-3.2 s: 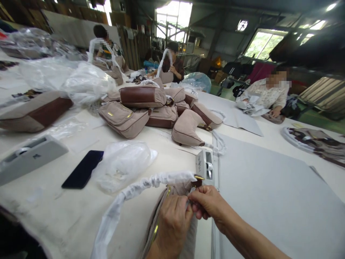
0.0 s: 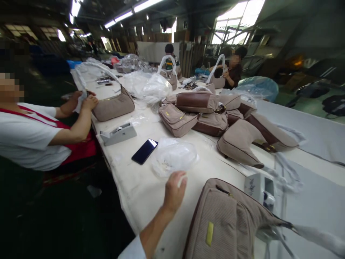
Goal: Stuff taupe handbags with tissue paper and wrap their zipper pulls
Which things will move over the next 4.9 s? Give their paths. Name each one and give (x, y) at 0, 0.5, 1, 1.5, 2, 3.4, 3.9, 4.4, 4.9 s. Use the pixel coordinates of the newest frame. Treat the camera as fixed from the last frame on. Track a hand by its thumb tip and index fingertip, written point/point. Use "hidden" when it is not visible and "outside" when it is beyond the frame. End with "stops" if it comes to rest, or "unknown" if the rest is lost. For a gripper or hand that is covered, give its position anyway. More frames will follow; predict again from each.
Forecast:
taupe handbag with wrapped strap: (224, 224) (224, 224) (224, 224) (218, 229) (222, 229) (225, 225) stops
left hand: (185, 181)/(187, 177) (171, 163)/(171, 164) (219, 190)/(219, 190) (216, 188)/(216, 192) (217, 189)/(216, 191) (216, 190)/(215, 195) (213, 187)/(215, 188) (222, 187)/(224, 186) (227, 190)/(228, 189)

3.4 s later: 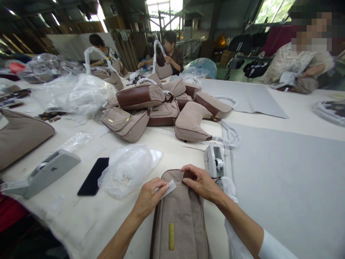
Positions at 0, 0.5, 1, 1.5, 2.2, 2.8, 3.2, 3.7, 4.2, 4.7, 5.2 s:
taupe handbag with wrapped strap: (180, 219) (180, 219) (181, 219) (182, 217) (181, 217) (180, 216) (180, 217) (179, 216) (180, 216) (179, 214) (178, 231)
small white tissue paper piece: (169, 189) (168, 185) (177, 180) (178, 180) (179, 179) (176, 177) (175, 178) (174, 179) (178, 183) (172, 183) (176, 200)
left hand: (168, 186)/(170, 190) (165, 185)/(170, 183) (173, 181)/(176, 178) (179, 180)/(181, 178) (180, 177)/(179, 178) (179, 177)/(178, 180) (177, 179)/(177, 181) (178, 181)/(179, 179) (173, 185)/(179, 185) (177, 183)/(179, 184) (175, 201)/(177, 205)
right hand: (186, 180)/(181, 172) (180, 183)/(175, 181) (185, 184)/(178, 174) (186, 184)/(180, 180) (183, 178)/(182, 181) (182, 178)/(182, 182) (181, 178)/(180, 184) (181, 179)/(181, 183) (182, 178)/(182, 185) (181, 184)/(181, 187) (187, 201)/(185, 197)

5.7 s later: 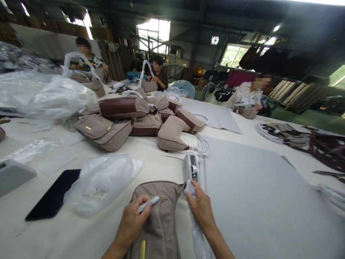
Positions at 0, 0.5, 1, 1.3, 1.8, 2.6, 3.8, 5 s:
small white tissue paper piece: (149, 204) (159, 203) (159, 199) (159, 199) (159, 199) (161, 196) (158, 196) hidden
left hand: (150, 203)/(150, 207) (159, 202)/(159, 207) (160, 199)/(160, 204) (160, 199)/(160, 203) (160, 198)/(160, 203) (158, 201)/(162, 199) (154, 201)/(159, 200) unknown
right hand: (190, 192)/(191, 182) (204, 220)/(202, 211) (198, 185)/(201, 190) (201, 196)/(202, 200) (199, 202)/(200, 203) (162, 191)/(168, 196) (163, 197)/(166, 199) (166, 206)/(168, 182)

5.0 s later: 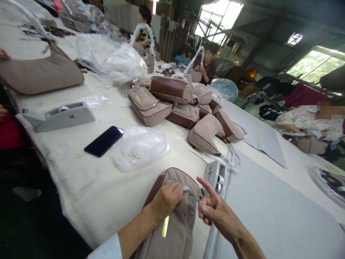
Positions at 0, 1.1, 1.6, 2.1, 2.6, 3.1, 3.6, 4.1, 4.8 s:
taupe handbag with wrapped strap: hidden (175, 209) (179, 211) (179, 223) (180, 221) (179, 218) (177, 216) (175, 224) (167, 231)
small white tissue paper piece: hidden (187, 186) (187, 185) (188, 188) (187, 191) (183, 189) (174, 192) (179, 191) (179, 188)
right hand: (201, 206)/(199, 180) (187, 186)/(184, 176) (188, 189)/(189, 180) (186, 191)/(189, 184) (185, 194)/(189, 185) (183, 193)/(183, 184) (181, 190)/(177, 191) (186, 200)/(189, 185) (185, 234)/(180, 222)

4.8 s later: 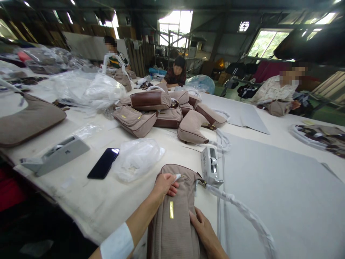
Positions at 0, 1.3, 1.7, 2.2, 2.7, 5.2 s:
taupe handbag with wrapped strap: (175, 212) (164, 165) (165, 90) (170, 103) (172, 115) (172, 115)
taupe handbag with wrapped strap: (191, 127) (191, 127) (191, 127) (191, 127) (196, 140) (186, 190)
small white tissue paper piece: (177, 177) (180, 101) stops
left hand: (178, 175)/(176, 181) (150, 171)/(151, 166) (164, 91)/(152, 81) (179, 118)/(181, 110) (193, 118)/(182, 105) (139, 161)/(138, 164)
right hand: (191, 210)/(188, 205) (185, 181)/(185, 158) (213, 144)/(211, 140) (220, 136)/(220, 139) (216, 74)/(214, 81) (194, 190)/(191, 186)

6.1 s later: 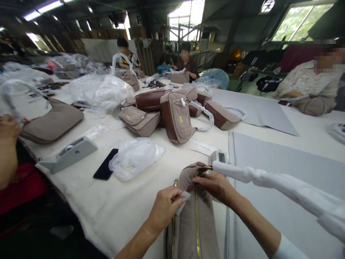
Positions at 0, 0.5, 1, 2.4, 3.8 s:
small white tissue paper piece: (183, 201) (182, 203) (183, 202) (198, 180) (203, 194)
left hand: (183, 198)/(185, 202) (185, 197)/(185, 202) (186, 196)/(186, 200) (201, 182)/(197, 186) (200, 196)/(204, 199)
right hand: (201, 183)/(194, 181) (202, 186)/(194, 181) (202, 187)/(193, 183) (204, 173)/(202, 171) (208, 196)/(203, 186)

